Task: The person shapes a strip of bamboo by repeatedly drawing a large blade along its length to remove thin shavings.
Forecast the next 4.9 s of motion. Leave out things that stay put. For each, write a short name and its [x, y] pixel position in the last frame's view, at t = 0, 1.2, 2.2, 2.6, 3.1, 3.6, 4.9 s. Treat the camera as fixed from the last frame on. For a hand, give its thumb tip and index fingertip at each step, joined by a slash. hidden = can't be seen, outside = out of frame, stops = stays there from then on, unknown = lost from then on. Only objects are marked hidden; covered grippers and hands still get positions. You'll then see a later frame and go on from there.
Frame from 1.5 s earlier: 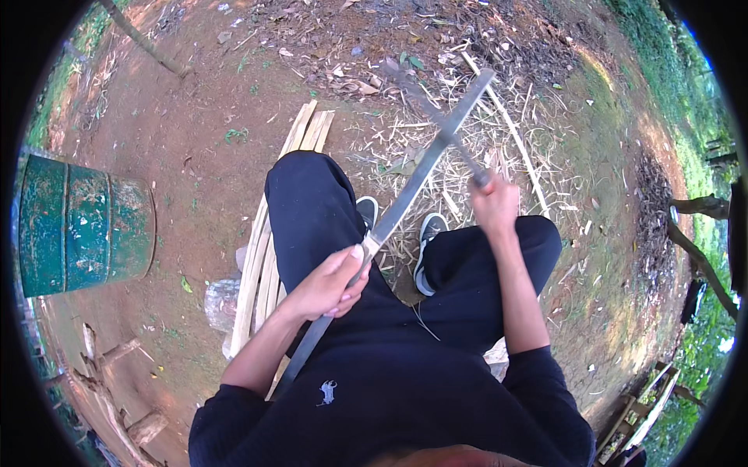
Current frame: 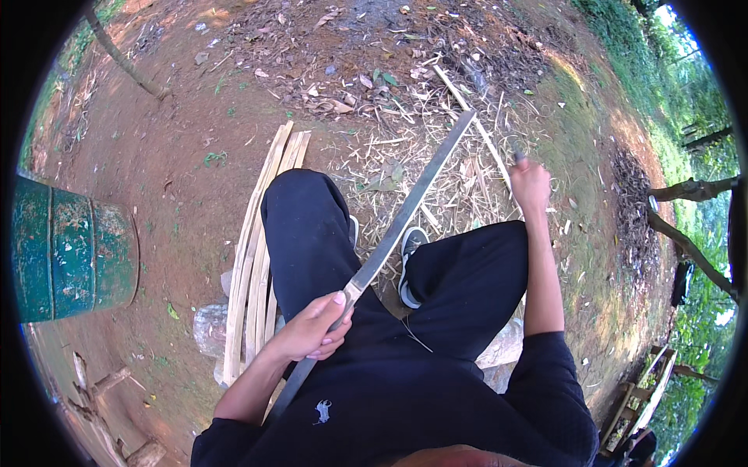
machete with reddish wooden handle: [513, 138] [458, 130] [542, 115] [558, 150] [549, 115] [363, 169] [372, 228]
long bamboo strip with dark green skin: [380, 253] [261, 78] [374, 152] [415, 184] [410, 205] [425, 168] [395, 197]
left hand: [342, 292]/[345, 322] [290, 38]/[291, 54] [378, 143]/[395, 131] [439, 264]/[436, 262] [387, 225]/[380, 251] [404, 193]/[409, 218] [364, 241]/[364, 271]
right hand: [520, 168]/[522, 176] [475, 192]/[481, 199] [472, 144]/[462, 137] [487, 150]/[485, 162] [484, 151]/[472, 179] [432, 201]/[441, 202] [437, 202]/[446, 215]

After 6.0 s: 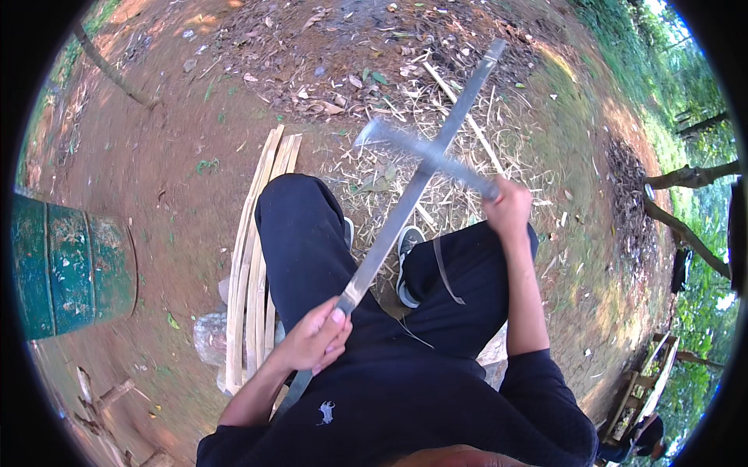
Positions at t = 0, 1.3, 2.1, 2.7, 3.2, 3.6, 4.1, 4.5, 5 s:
machete with reddish wooden handle: [432, 156] [546, 156] [378, 161] [332, 210] [322, 214] [342, 219] [347, 228] [387, 221] [389, 212]
long bamboo strip with dark green skin: [382, 245] [387, 246] [369, 217] [383, 206] [383, 206] [373, 241] [387, 243] [387, 244] [398, 246]
left hand: [342, 311]/[347, 329] [352, 305]/[354, 322] [365, 241]/[367, 251] [373, 248]/[371, 234] [373, 248]/[370, 230] [369, 256]/[368, 248] [381, 264]/[375, 262] [370, 272]/[367, 268] [372, 297]/[365, 295]
right hand: [488, 189]/[492, 190] [540, 184]/[538, 193] [455, 202]/[460, 204] [416, 229]/[422, 223] [408, 228]/[416, 225] [427, 221]/[433, 216] [432, 219]/[438, 214] [466, 203]/[469, 197] [467, 206]/[472, 205]

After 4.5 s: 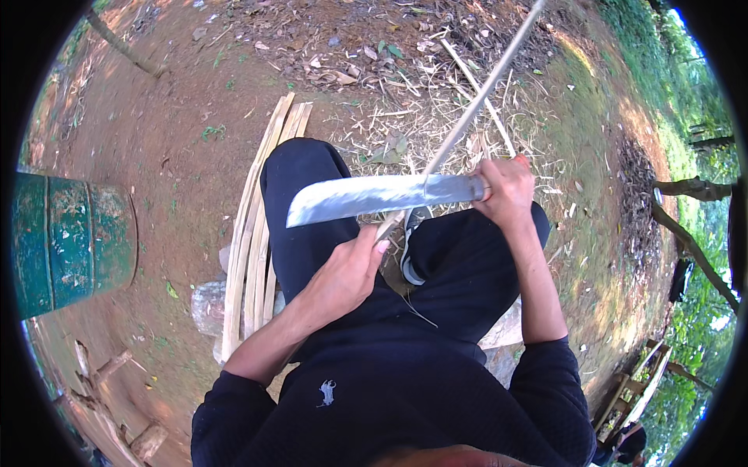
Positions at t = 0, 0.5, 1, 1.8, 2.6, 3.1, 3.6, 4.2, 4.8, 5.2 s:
machete with reddish wooden handle: [400, 193] [403, 183] [433, 149] [377, 217] [522, 99] [543, 114] [522, 72] [443, 64] [491, 95] [387, 110]
long bamboo strip with dark green skin: [400, 215] [411, 218] [405, 211] [402, 228] [402, 236] [401, 233] [385, 207] [343, 192] [342, 211] [368, 208]
left hand: [380, 243]/[377, 239] [379, 269]/[372, 268] [369, 271]/[367, 273] [372, 270]/[370, 270] [358, 308]/[356, 307] [351, 311]/[350, 313] [336, 307]/[338, 312] [270, 252]/[314, 223] [349, 222]/[345, 243] [371, 219]/[366, 238]
right hand: [482, 181]/[486, 175] [483, 184]/[489, 184] [491, 181]/[494, 183] [463, 201]/[468, 200] [544, 140]/[544, 146] [548, 138]/[549, 146] [498, 104]/[480, 110] [371, 136]/[354, 159] [474, 165]/[480, 184] [466, 149]/[473, 147]

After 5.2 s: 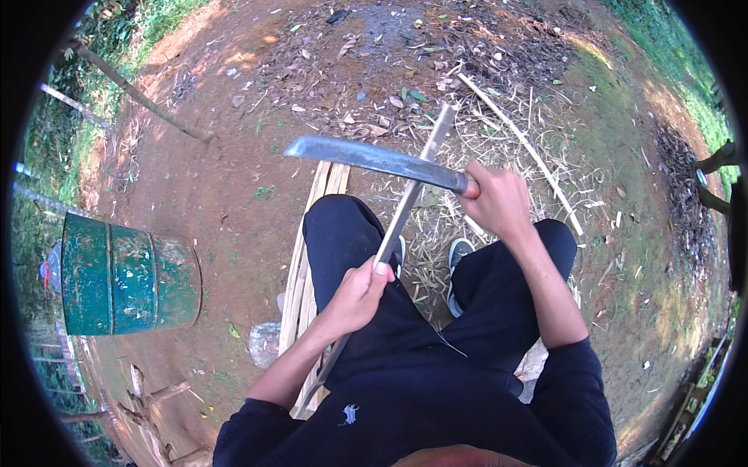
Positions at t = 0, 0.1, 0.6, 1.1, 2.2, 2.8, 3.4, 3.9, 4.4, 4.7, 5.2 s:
machete with reddish wooden handle: [392, 162] [391, 159] [430, 123] [428, 135] [464, 132] [480, 104] [449, 124] [504, 111] [457, 115] [502, 98] [418, 142]
long bamboo strip with dark green skin: [386, 251] [389, 241] [404, 222] [400, 217] [391, 220] [392, 207] [394, 221] [389, 210] [386, 220] [398, 216] [394, 216]
left hand: [386, 260]/[388, 277] [394, 244]/[392, 263] [426, 201]/[421, 221] [417, 207]/[412, 221] [407, 211]/[397, 222] [397, 181]/[404, 207] [400, 199]/[397, 225] [394, 177]/[410, 199] [404, 191]/[409, 204] [413, 195]/[414, 202] [412, 193]/[418, 194]
right hand: [469, 183]/[476, 179] [471, 165]/[475, 163] [489, 144]/[488, 148] [483, 160]/[483, 162] [491, 158]/[490, 167] [490, 149]/[488, 157] [496, 149]/[496, 153] [509, 145]/[508, 149] [492, 150]/[492, 154] [508, 147]/[510, 156] [481, 158]/[484, 159]

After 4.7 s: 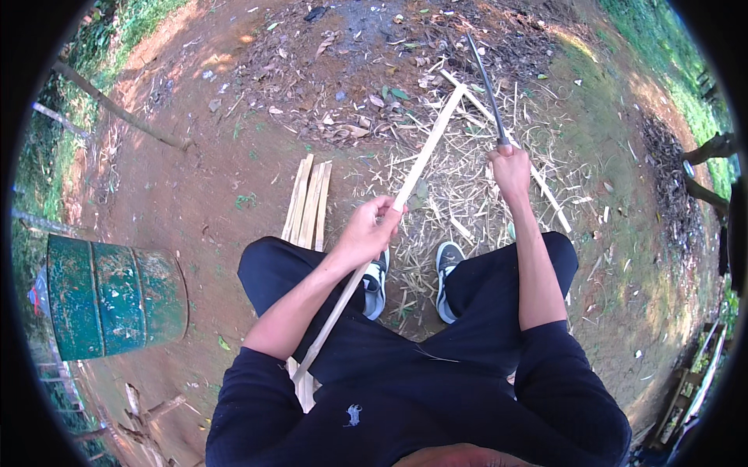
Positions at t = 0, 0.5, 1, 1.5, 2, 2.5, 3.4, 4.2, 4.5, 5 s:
machete with reddish wooden handle: [491, 99] [402, 149] [416, 143] [404, 142] [354, 198] [360, 210] [357, 202] [389, 199] [476, 103] [485, 129]
long bamboo strip with dark green skin: [385, 230] [380, 231] [379, 238] [384, 235] [384, 236] [384, 243] [384, 242] [375, 237] [387, 253] [382, 236]
left hand: [400, 208]/[401, 214] [398, 206]/[405, 206] [390, 193]/[411, 202] [393, 199]/[404, 214] [404, 205]/[403, 214] [405, 216]/[403, 217] [391, 201]/[394, 228] [387, 207]/[394, 217] [402, 211]/[411, 220] [392, 194]/[406, 205]
right hand: [497, 151]/[499, 160] [470, 164]/[473, 165] [477, 159]/[480, 159] [462, 166]/[466, 167] [426, 201]/[433, 200] [429, 203]/[433, 198] [427, 205]/[431, 201] [437, 179]/[447, 181] [487, 145]/[484, 156] [462, 165]/[466, 168]

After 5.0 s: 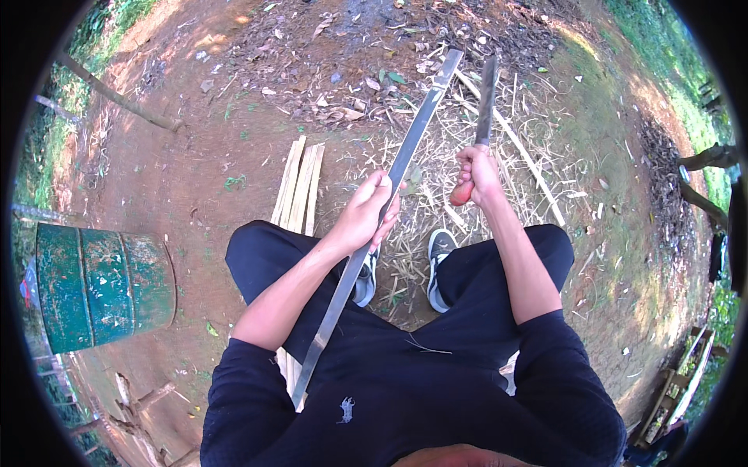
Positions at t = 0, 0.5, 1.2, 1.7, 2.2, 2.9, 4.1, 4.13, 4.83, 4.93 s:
machete with reddish wooden handle: [485, 117] [444, 104] [443, 117] [501, 111] [459, 79] [428, 103] [491, 108] [482, 104] [497, 104] [502, 105]
long bamboo strip with dark green skin: [376, 222] [382, 230] [369, 243] [367, 239] [380, 232] [393, 238] [370, 247] [369, 247] [392, 254] [393, 261]
left hand: [388, 178]/[402, 190] [400, 199]/[399, 223] [396, 194]/[391, 219] [402, 193]/[399, 209] [410, 205]/[417, 204] [418, 174]/[429, 196] [402, 175]/[408, 203] [403, 172]/[412, 201] [384, 222]/[384, 255] [375, 282]/[376, 302]
right hand: [459, 152]/[463, 155] [479, 146]/[485, 150] [476, 152]/[480, 155] [486, 143]/[487, 149] [469, 128]/[484, 146] [434, 150]/[448, 168] [477, 141]/[482, 150] [471, 139]/[477, 149] [465, 128]/[475, 132] [471, 125]/[480, 131]

